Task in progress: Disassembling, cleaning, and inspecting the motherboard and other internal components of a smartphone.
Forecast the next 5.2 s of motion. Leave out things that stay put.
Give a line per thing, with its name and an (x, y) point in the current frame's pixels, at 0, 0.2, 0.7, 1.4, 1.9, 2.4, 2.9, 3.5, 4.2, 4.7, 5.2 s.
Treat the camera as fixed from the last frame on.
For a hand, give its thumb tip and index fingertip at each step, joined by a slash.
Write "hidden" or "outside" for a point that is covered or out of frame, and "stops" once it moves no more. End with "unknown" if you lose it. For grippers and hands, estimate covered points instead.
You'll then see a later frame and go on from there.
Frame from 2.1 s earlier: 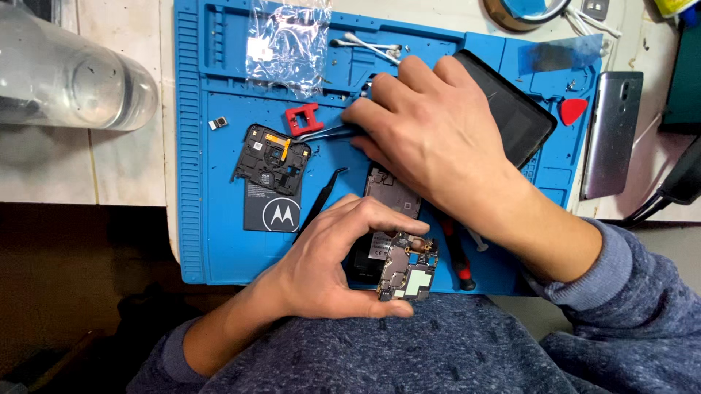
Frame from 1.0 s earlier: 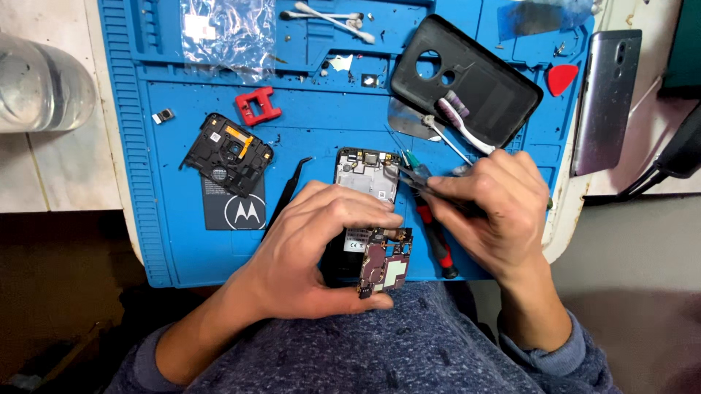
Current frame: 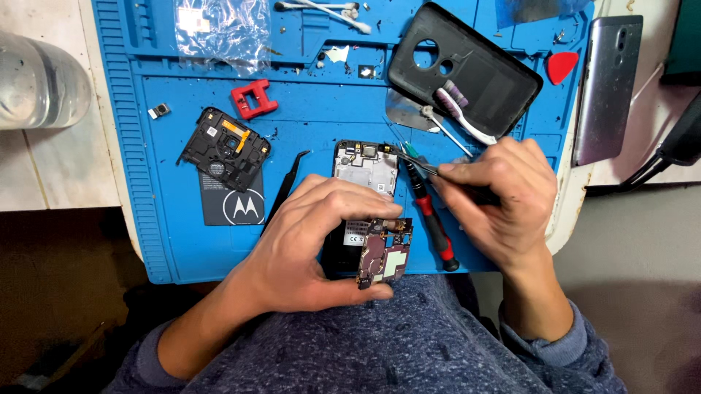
smartphone motherboard: (384, 252) (385, 252) (383, 254) (384, 261) (364, 255) (366, 249) (367, 241) (368, 235) (371, 242) (375, 240) (375, 234)
straight metal tweezers: (438, 175) (449, 169) (466, 152) hidden hidden hidden hidden (466, 140) stops
tiny black phone component: (393, 149) (391, 132) (390, 133) (396, 136) hidden hidden hidden (448, 207) (416, 217) (386, 217) (381, 208)
left hand: (393, 295)/(394, 210) (393, 297)/(395, 210) (390, 300)/(393, 214) (389, 305)/(397, 222) (368, 301)/(370, 206) (370, 298)/(367, 204) (370, 289)/(368, 193) (372, 282)/(363, 189) (371, 290)/(368, 194) (378, 285)/(380, 195) (383, 270)/(377, 184)
right hand: (433, 173)/(447, 175) (444, 170)/(462, 170) (455, 140)/(475, 125) (401, 146)/(415, 122) (400, 129)/(421, 129) (411, 155)/(415, 136) (428, 197)/(428, 181) (455, 207)/(462, 188) (416, 227)/(428, 204) (385, 229)/(396, 209) (383, 219)/(395, 198)

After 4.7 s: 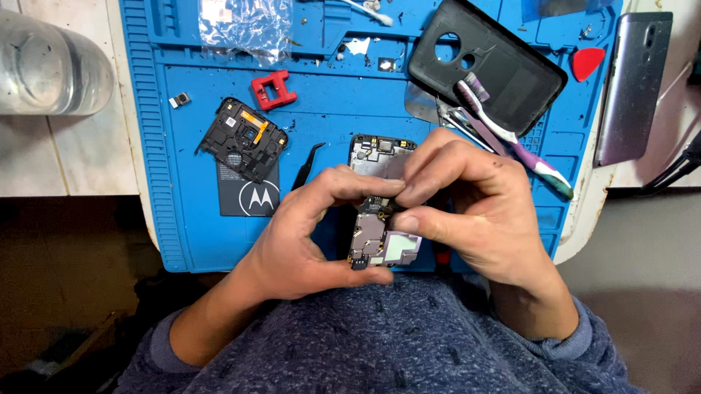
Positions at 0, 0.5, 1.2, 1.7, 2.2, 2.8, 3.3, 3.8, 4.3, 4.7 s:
smartphone motherboard: (386, 232) (386, 226) (388, 225) (388, 225) (391, 217) (394, 213) (404, 222) (403, 226) stops
tiny black phone component: (398, 208) (393, 200) (397, 199) (400, 198) (405, 195) (413, 194) (414, 200) (417, 209) (411, 213) (411, 215)
left hand: (387, 278)/(391, 187) (392, 263)/(388, 175) (396, 261)/(397, 176) (398, 259)/(402, 175) (400, 234)/(401, 165) (402, 220)/(410, 168) (400, 207)/(418, 178) (394, 209)/(407, 184) (393, 216)/(403, 195) (396, 219)/(406, 195)
right hand: (396, 220)/(408, 201) (394, 210)/(407, 189) (396, 207)/(414, 190) (402, 201)/(422, 190) (406, 201)/(424, 191) (414, 201)/(434, 191) (411, 207)/(438, 205) (416, 218)/(439, 209) (411, 239)/(435, 214) (412, 225)/(434, 217)

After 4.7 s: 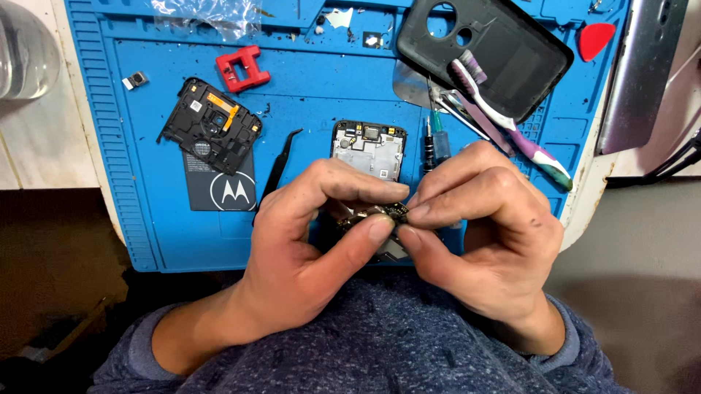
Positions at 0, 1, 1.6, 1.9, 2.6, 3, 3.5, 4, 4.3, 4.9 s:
smartphone motherboard: (387, 230) (386, 235) (381, 232) (383, 231) (381, 236) (382, 238) (383, 239) (386, 238) (383, 236) (377, 243)
tiny black phone component: (400, 213) (393, 205) (388, 205) (391, 203) (388, 212) (385, 213) (387, 215) (388, 206) (383, 209) (381, 212)
left hand: (382, 220)/(394, 191) (380, 224)/(370, 189) (375, 215)/(360, 172) (376, 214)/(362, 171) (370, 225)/(355, 175) (374, 223)/(359, 168) (370, 225)/(363, 165) (368, 219)/(357, 132) (374, 220)/(362, 132) (371, 216)/(354, 133)
right hand: (400, 225)/(425, 217) (398, 222)/(414, 206) (389, 217)/(407, 206) (410, 224)/(426, 182) (395, 231)/(412, 214) (389, 225)/(402, 216) (389, 228)/(409, 215) (398, 216)/(410, 205) (389, 213)/(402, 209) (404, 246)/(422, 195)

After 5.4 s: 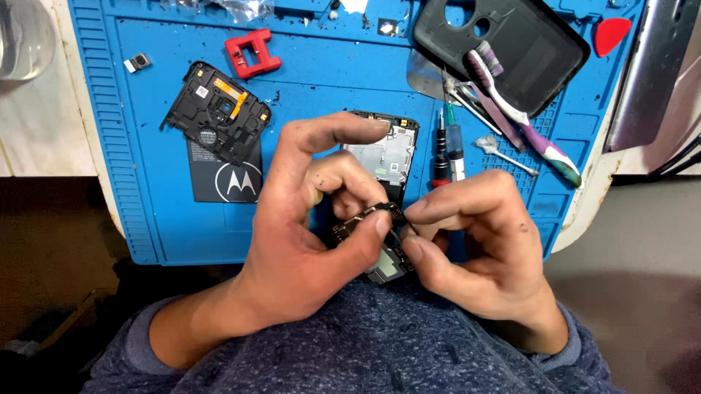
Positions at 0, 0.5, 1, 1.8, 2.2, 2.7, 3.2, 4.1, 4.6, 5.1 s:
smartphone motherboard: (381, 241) (398, 238) (389, 236) (453, 212) (462, 205) (459, 212) (447, 209) (424, 193) (427, 190) (428, 219)
cotton swab with a fluffy dirty tip: (509, 158) (509, 158) (509, 158) (509, 158) (532, 166) (525, 192) (491, 186) (513, 126) (476, 175) (476, 175)
syringe with a green needle hub: (456, 156) (456, 156) (456, 156) (456, 156) (456, 156) (456, 156) (456, 156) (456, 156) (456, 156) (456, 174)
left hand: (388, 214)/(372, 138) (380, 205)/(374, 129) (384, 207)/(374, 141) (447, 259)/(441, 162) (454, 251)/(446, 150) (445, 254)/(439, 152) (434, 253)/(428, 146) (417, 240)/(407, 140) (419, 236)/(405, 126) (418, 277)/(405, 159)
right hand: (409, 244)/(424, 213) (427, 223)/(440, 187) (416, 227)/(427, 192) (513, 169)/(525, 179) (507, 157)/(528, 162) (502, 191)/(511, 181) (498, 191)/(497, 183) (553, 152)/(549, 143) (440, 193)/(479, 177) (449, 182)/(474, 171)

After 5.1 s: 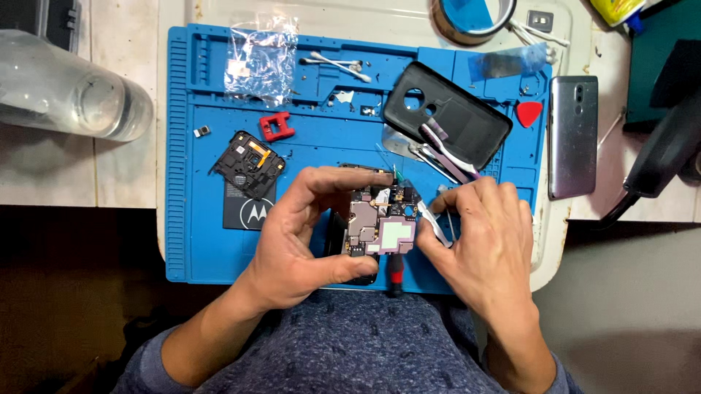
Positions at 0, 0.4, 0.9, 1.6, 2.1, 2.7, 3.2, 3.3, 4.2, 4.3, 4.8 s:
smartphone motherboard: (381, 222) (368, 220) (378, 230) (380, 231) (381, 231) (382, 230) (382, 226) (381, 225) (366, 230) (380, 235) (422, 243)
syringe with a green needle hub: (425, 212) (497, 200) (498, 235) (494, 238) (494, 237) (493, 240) (488, 246) (486, 246) (420, 182) stops
purple and white toothbrush: (468, 167) (468, 167) (468, 167) (468, 167) (468, 167) (468, 167) (468, 167) (468, 167) (477, 176) (477, 175) (519, 221)
left hand: (375, 263)/(366, 183) (361, 261)/(342, 185) (371, 272)/(361, 194) (373, 272)/(362, 193) (374, 273)/(361, 193) (374, 271)/(362, 192) (376, 270)/(359, 191) (375, 269)/(360, 192) (332, 224)/(379, 176) (349, 226)/(398, 189) (398, 225)/(434, 195)
right hand: (422, 220)/(442, 212) (476, 213)/(492, 200) (503, 249)/(527, 228) (500, 252)/(523, 233) (497, 252)/(522, 234) (494, 257)/(523, 240) (486, 266)/(514, 247) (487, 264)/(517, 245) (491, 191)/(505, 180) (482, 189)/(502, 176) (540, 227)/(519, 218)

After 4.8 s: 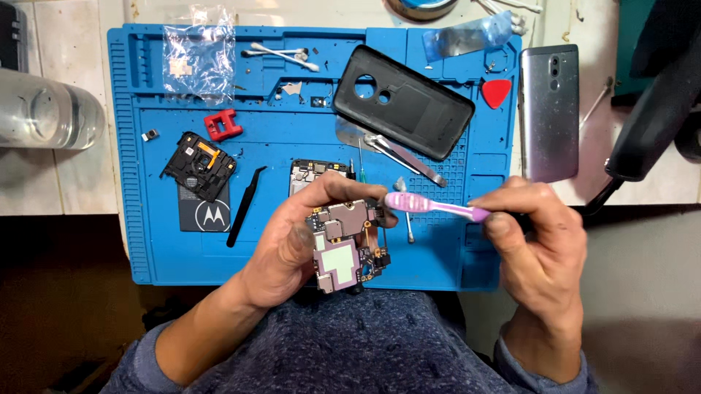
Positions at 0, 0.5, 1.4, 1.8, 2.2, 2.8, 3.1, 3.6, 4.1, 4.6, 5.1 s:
smartphone motherboard: (349, 245) (340, 245) (339, 244) (340, 243) (325, 234) (324, 226) (325, 228) (295, 229) (291, 231) (295, 240) (309, 242)
cotton swab with a fluffy dirty tip: (407, 217) (407, 217) (407, 217) (407, 217) (407, 217) (407, 217) (409, 205) (404, 205) (379, 205) (369, 192) (371, 205)
purple and white toothbrush: (473, 213) (467, 217) (471, 220) (472, 218) (470, 182) (448, 176) (422, 155) stops
left hand: (302, 231)/(377, 190) (286, 229)/(369, 196) (288, 228)/(370, 197) (286, 227)/(371, 199) (275, 228)/(354, 189) (281, 221)/(352, 182) (278, 221)/(347, 178) (236, 226)/(328, 166) (236, 223)/(319, 171) (235, 237)/(323, 174) (253, 237)/(330, 177)
right hand: (494, 220)/(478, 209) (484, 221)/(475, 209) (485, 225)/(481, 213) (486, 224)/(482, 212) (478, 188)/(485, 189) (418, 190)/(431, 185) (400, 200)/(423, 203) (409, 203)/(419, 208) (386, 210)/(397, 200) (375, 196)/(386, 190) (375, 204)/(388, 205)

